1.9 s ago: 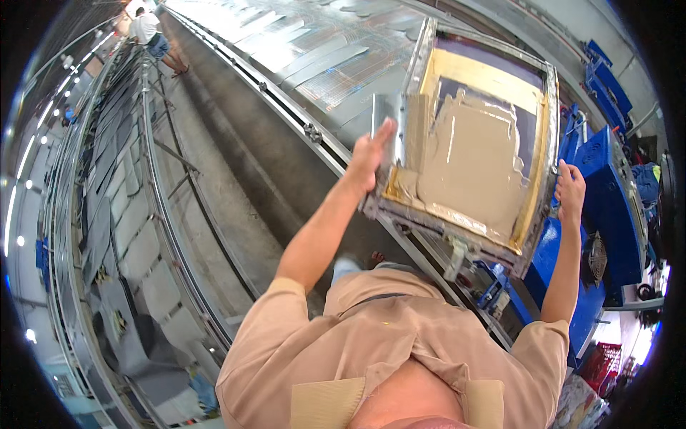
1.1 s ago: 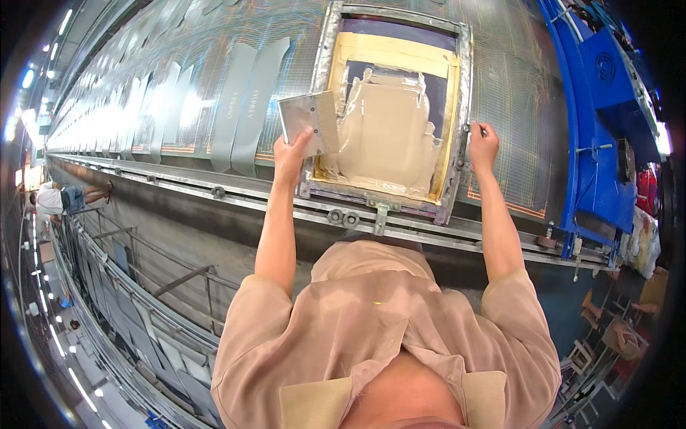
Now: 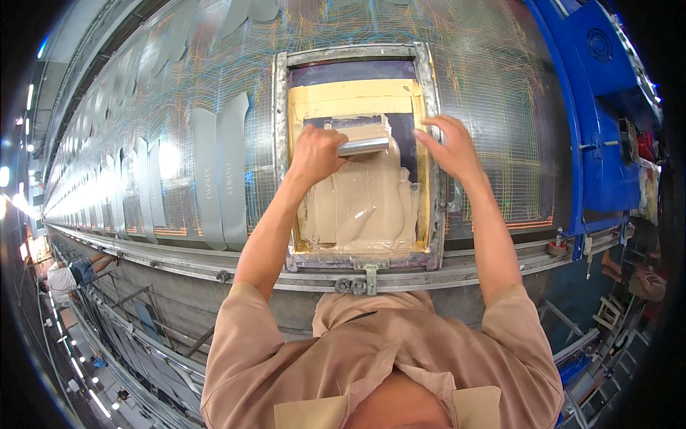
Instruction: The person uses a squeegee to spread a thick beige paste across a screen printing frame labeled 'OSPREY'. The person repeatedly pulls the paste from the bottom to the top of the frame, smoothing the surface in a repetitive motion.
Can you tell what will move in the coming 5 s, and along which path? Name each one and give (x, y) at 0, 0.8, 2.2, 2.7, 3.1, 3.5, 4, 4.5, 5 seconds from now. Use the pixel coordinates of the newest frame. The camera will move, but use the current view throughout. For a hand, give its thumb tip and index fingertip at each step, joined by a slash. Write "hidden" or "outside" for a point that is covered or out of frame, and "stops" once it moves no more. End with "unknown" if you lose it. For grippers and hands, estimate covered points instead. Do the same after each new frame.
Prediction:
metal screen printing frame: (359, 158) (359, 158) (359, 158) (359, 158) (359, 158) (363, 156) (273, 157) (240, 166) (243, 168)
metal-handled squeegee: (359, 144) (366, 224) (368, 216) (365, 122) (369, 218) (374, 222) (274, 214) (248, 244) (238, 143)
left hand: (348, 153)/(343, 146) (352, 228)/(351, 219) (349, 220)/(350, 212) (352, 132)/(350, 122) (350, 219)/(355, 207) (354, 228)/(357, 218) (261, 218)/(261, 213) (233, 246)/(233, 239) (230, 150)/(226, 145)
right hand: (420, 136)/(428, 123) (380, 230)/(381, 220) (384, 222)/(383, 212) (377, 129)/(380, 121) (378, 221)/(378, 205) (454, 148)/(463, 150) (359, 142)/(368, 146) (316, 146)/(328, 148) (320, 151)/(332, 150)

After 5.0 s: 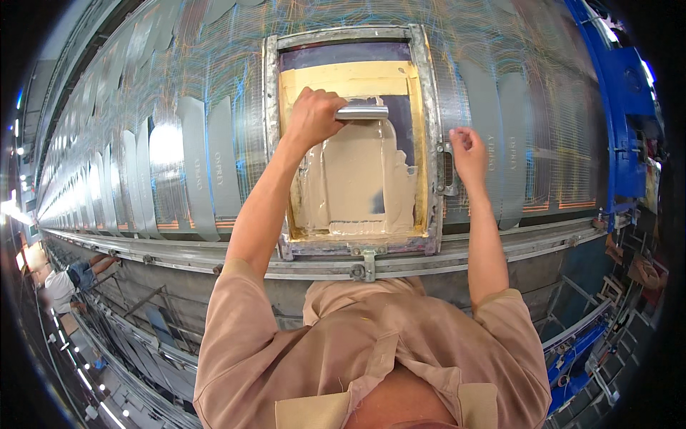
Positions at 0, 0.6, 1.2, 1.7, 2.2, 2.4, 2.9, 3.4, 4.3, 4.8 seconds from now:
metal-handled squeegee: (359, 113) (358, 97) (367, 212) (360, 101) (364, 214) (367, 164) (364, 106) (365, 208) (366, 170) (355, 219)
left hand: (345, 120)/(341, 113) (344, 108)/(343, 96) (348, 218)/(353, 207) (345, 112)/(343, 102) (346, 215)/(348, 208) (345, 167)/(346, 161) (352, 117)/(349, 106) (342, 213)/(348, 202) (343, 173)/(352, 164) (338, 224)/(342, 215)
right hand: (450, 133)/(455, 133) (371, 110)/(377, 96) (385, 214)/(381, 207) (377, 110)/(379, 104) (382, 214)/(377, 203) (387, 168)/(382, 157) (380, 116)/(381, 108) (387, 171)/(393, 147) (451, 132)/(456, 137) (437, 134)/(440, 140)

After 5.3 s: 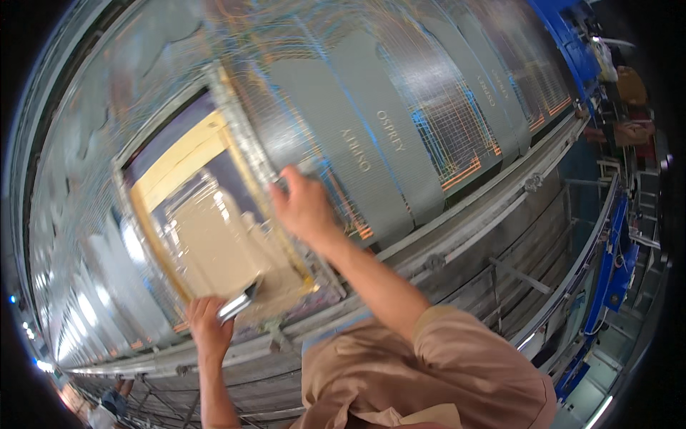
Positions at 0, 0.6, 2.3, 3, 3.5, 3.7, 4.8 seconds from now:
metal-handled squeegee: (236, 304) (221, 319) (229, 326) (235, 319) (258, 285) (209, 233) (248, 266)
left hand: (229, 311)/(225, 304) (221, 319)/(214, 310) (231, 323)/(217, 316) (229, 326)/(222, 314) (245, 299)/(241, 289) (206, 243)/(200, 239) (230, 278)/(232, 267)
right hand: (272, 185)/(281, 176) (266, 211)/(270, 188) (271, 209)/(272, 188) (276, 207)/(275, 190) (284, 170)/(295, 151) (211, 234)/(209, 205) outside

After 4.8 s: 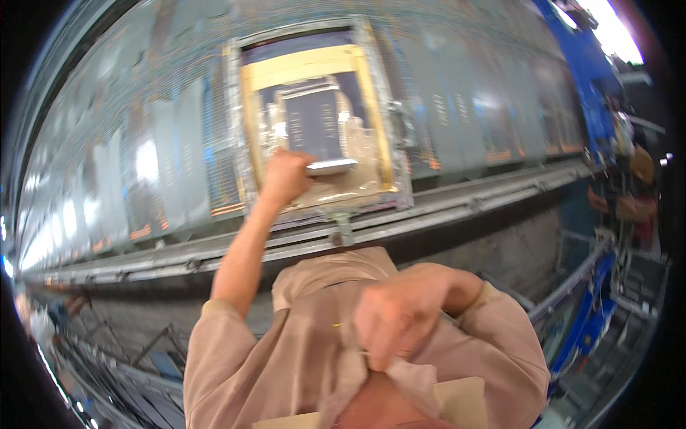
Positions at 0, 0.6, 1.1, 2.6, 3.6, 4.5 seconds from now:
metal screen printing frame: (315, 118) (315, 118) (315, 118) (315, 118) (184, 159) (190, 157)
metal-handled squeegee: (327, 167) (314, 90) (314, 98) (330, 170) (206, 233) (186, 132)
left hand: (304, 174)/(312, 164) (302, 99)/(300, 86) (303, 107)/(298, 101) (310, 180)/(315, 166) (194, 238)/(191, 231) (182, 140)/(176, 137)
right hand: (398, 369)/(377, 375) (327, 106)/(328, 83) (330, 100)/(328, 95) (378, 93)/(391, 78) (259, 115)/(270, 124) (197, 135)/(198, 129)

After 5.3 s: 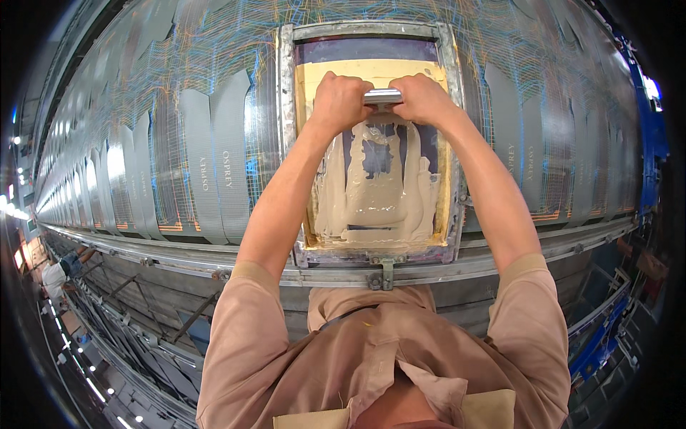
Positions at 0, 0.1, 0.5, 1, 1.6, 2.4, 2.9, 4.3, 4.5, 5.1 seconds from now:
metal screen printing frame: (374, 144) (374, 144) (374, 144) (374, 144) (374, 144) (250, 155) (235, 155) (223, 159) stops
metal-handled squeegee: (382, 99) (381, 100) (387, 211) (382, 99) (390, 209) (255, 209) (245, 227) (232, 122) (239, 186) (235, 120)
left hand: (364, 108)/(365, 96) (366, 112)/(367, 99) (366, 211)/(369, 211) (367, 112)/(364, 102) (369, 213)/(374, 206) (244, 214)/(242, 208) (229, 229)/(231, 222) (223, 132)/(220, 126) (227, 189)/(224, 184) (224, 130)/(221, 122)
right hand: (399, 107)/(396, 98) (400, 110)/(397, 101) (400, 215)/(397, 206) (398, 108)/(397, 101) (399, 209)/(403, 183) (342, 131)/(351, 134) (323, 133)/(333, 136) (245, 130)/(246, 122) (254, 191)/(245, 180) (244, 128)/(247, 119)

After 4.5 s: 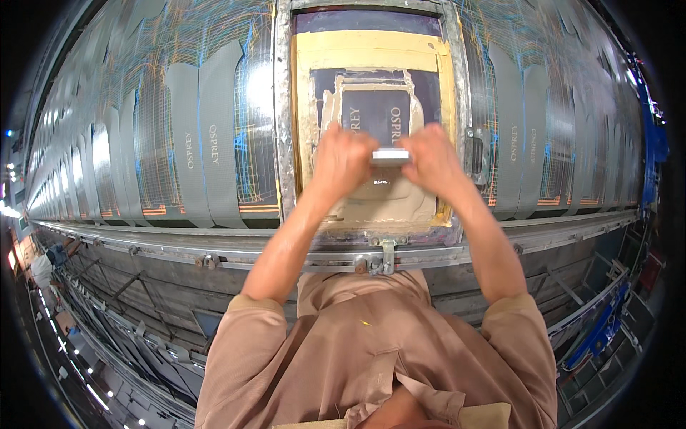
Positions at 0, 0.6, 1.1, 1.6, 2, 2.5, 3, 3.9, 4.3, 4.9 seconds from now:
metal screen printing frame: (371, 120) (371, 120) (371, 120) (369, 122) (220, 135) stops
metal-handled squeegee: (389, 157) (388, 78) (390, 187) (383, 191) (232, 207) (228, 165) (221, 115) (228, 157) (224, 120) (229, 161)
left hand: (365, 159)/(369, 152) (369, 86)/(368, 76) (363, 188)/(370, 182) (354, 195)/(360, 186) (215, 212)/(217, 205) (210, 173)/(212, 163) (211, 125)/(207, 120) (214, 164)/(213, 158) (210, 131)/(210, 119) (213, 166)/(214, 161)
right hand: (408, 164)/(401, 150) (401, 90)/(404, 81) (396, 201)/(400, 176) (482, 106)/(485, 116) (319, 106)/(330, 111) (318, 113)/(333, 113) (237, 121)/(236, 112) (244, 161)/(238, 151) (239, 126)/(236, 113) (244, 166)/(237, 154)

